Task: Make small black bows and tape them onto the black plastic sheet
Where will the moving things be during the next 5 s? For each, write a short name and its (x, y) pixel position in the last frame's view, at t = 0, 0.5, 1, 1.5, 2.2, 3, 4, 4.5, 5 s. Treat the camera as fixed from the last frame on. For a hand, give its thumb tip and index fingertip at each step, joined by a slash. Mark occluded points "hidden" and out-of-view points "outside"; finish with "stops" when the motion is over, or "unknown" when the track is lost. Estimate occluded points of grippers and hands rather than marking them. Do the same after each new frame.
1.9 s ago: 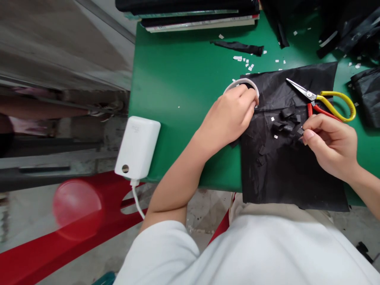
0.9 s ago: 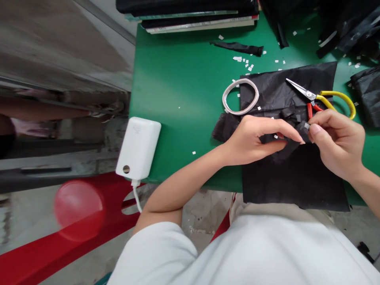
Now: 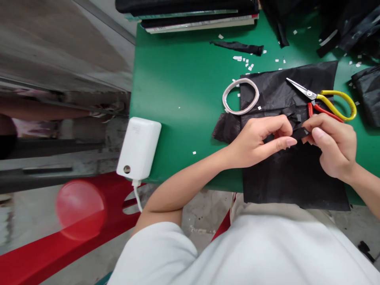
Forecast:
small black bow strip: (300, 133) (298, 134) (297, 135) (295, 135) (293, 134) (291, 135) (284, 112) stops
left hand: (303, 148)/(284, 146) (297, 145)/(284, 147) (299, 142)/(285, 146) (299, 139)/(280, 143) (292, 137)/(278, 142) (291, 139)/(280, 144) (278, 112)/(273, 121) (277, 117)/(276, 120) (273, 116)/(278, 113)
right hand: (311, 130)/(301, 141) (302, 130)/(301, 143) (299, 132)/(299, 145) (297, 132)/(298, 147) (298, 134)/(297, 151) (291, 136)/(293, 148) (320, 112)/(307, 124) (308, 124)/(304, 123) (301, 144)/(294, 142)

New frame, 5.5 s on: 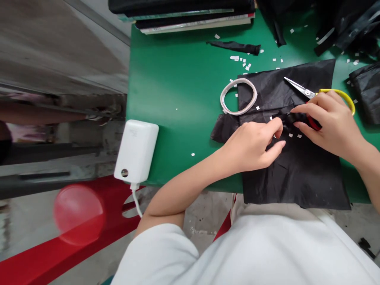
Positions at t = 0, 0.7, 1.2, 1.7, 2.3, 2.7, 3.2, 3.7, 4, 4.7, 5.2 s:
white tape roll: (238, 97) (238, 97) (238, 97) (243, 92) (250, 69) (255, 74) (264, 76) (267, 80) (269, 84) stops
red and yellow scissors: (314, 96) (314, 96) (314, 96) (314, 96) (314, 95) (320, 87) (307, 107) (310, 107) stops
left hand: (281, 144)/(277, 140) (275, 153)/(269, 152) (272, 130)/(262, 132) (250, 105)/(249, 104) (256, 85)/(241, 58) (263, 88)/(259, 64) (269, 99)/(270, 87) (272, 105)/(276, 92) (275, 108)/(279, 98) (277, 110)/(281, 103) (276, 111)/(281, 105)
right hand: (297, 123)/(291, 114) (281, 150)/(285, 145) (287, 146)/(288, 147) (294, 143)/(292, 138) (320, 114)/(320, 96) (323, 107)/(332, 89) (300, 122)/(315, 106) (304, 121)/(317, 104) (306, 117)/(319, 108) (314, 114)/(324, 115) (317, 115)/(324, 116)

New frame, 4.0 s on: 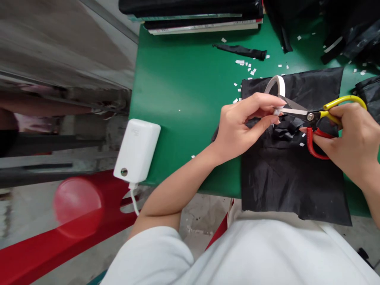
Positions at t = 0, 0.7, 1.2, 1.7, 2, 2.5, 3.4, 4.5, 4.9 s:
white tape roll: (275, 94) (277, 96) (277, 96) (240, 77) (230, 89) stops
red and yellow scissors: (315, 117) (315, 119) (315, 119) (328, 107) (324, 98) stops
small black bow strip: hidden hidden hidden hidden hidden hidden (293, 147) (297, 140) (295, 138)
left hand: (279, 117)/(284, 107) (281, 120)/(286, 113) (280, 120)/(286, 115) (252, 98)/(259, 85) (254, 104)/(255, 99) (263, 146)/(266, 146) (292, 151)/(278, 138) (296, 145)/(297, 145) (306, 144)/(279, 135)
right hand: (310, 127)/(324, 119) (318, 124)/(329, 126) (321, 125)/(329, 126) (323, 118)/(341, 109) (324, 117)/(337, 98) (318, 119)/(328, 104) (292, 154)/(304, 165) (295, 142)/(301, 153) (300, 142)/(296, 144)

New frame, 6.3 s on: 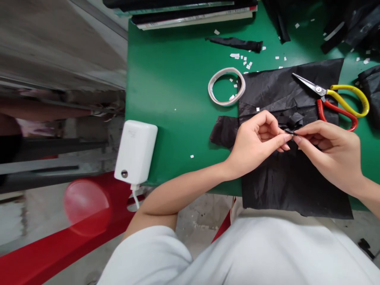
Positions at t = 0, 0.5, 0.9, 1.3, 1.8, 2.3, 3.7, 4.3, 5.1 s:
small black bow strip: (292, 133) (291, 137) (291, 140) (292, 140) (297, 139) (294, 137) (293, 144) (294, 146) (295, 146)
left hand: (304, 141)/(274, 134) (303, 140)/(273, 135) (302, 141)/(276, 136) (300, 143)/(279, 140) (301, 147)/(293, 139) (301, 147)/(286, 148) (295, 151)/(291, 156) (294, 152)/(292, 160) (294, 153)/(291, 161)
right hand: (296, 140)/(293, 138) (294, 143)/(295, 150) (289, 147)/(296, 152) (292, 147)/(297, 156) (295, 146)/(303, 156) (294, 141)/(300, 149) (295, 147)/(295, 153) (295, 148)/(296, 157) (298, 149)/(298, 158)

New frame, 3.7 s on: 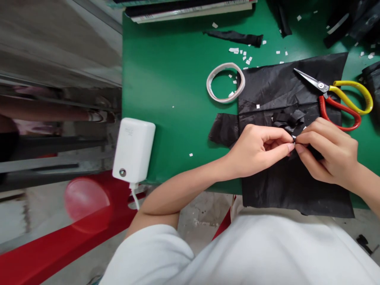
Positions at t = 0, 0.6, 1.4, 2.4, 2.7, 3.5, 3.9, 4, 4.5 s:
left hand: (296, 150)/(292, 154) (295, 151)/(293, 158) (296, 152)/(292, 159) (303, 152)/(294, 154) (306, 153)/(291, 152) (297, 144)/(295, 142) (296, 144)/(292, 144) stops
right hand: (296, 146)/(297, 151) (297, 147)/(297, 156) (299, 147)/(299, 156) (300, 144)/(305, 154) stops

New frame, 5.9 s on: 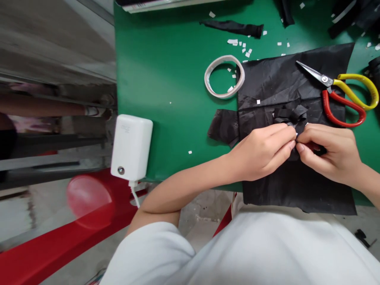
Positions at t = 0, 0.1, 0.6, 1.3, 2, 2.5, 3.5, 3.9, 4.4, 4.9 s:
left hand: (295, 144)/(290, 153) (295, 144)/(290, 153) (295, 143)/(291, 153) (292, 142)/(287, 151) (293, 140)/(289, 149) (295, 145)/(285, 156) (295, 144)/(285, 156) (298, 146)/(283, 156) (297, 148)/(283, 158) (299, 151)/(284, 161)
right hand: (297, 146)/(302, 156) (297, 145)/(303, 156) (296, 147)/(303, 156) (296, 144)/(302, 154) (301, 141)/(312, 152) (299, 145)/(305, 156) (298, 147)/(302, 158) (297, 147)/(301, 158) (298, 149)/(304, 159) (299, 150)/(306, 160)

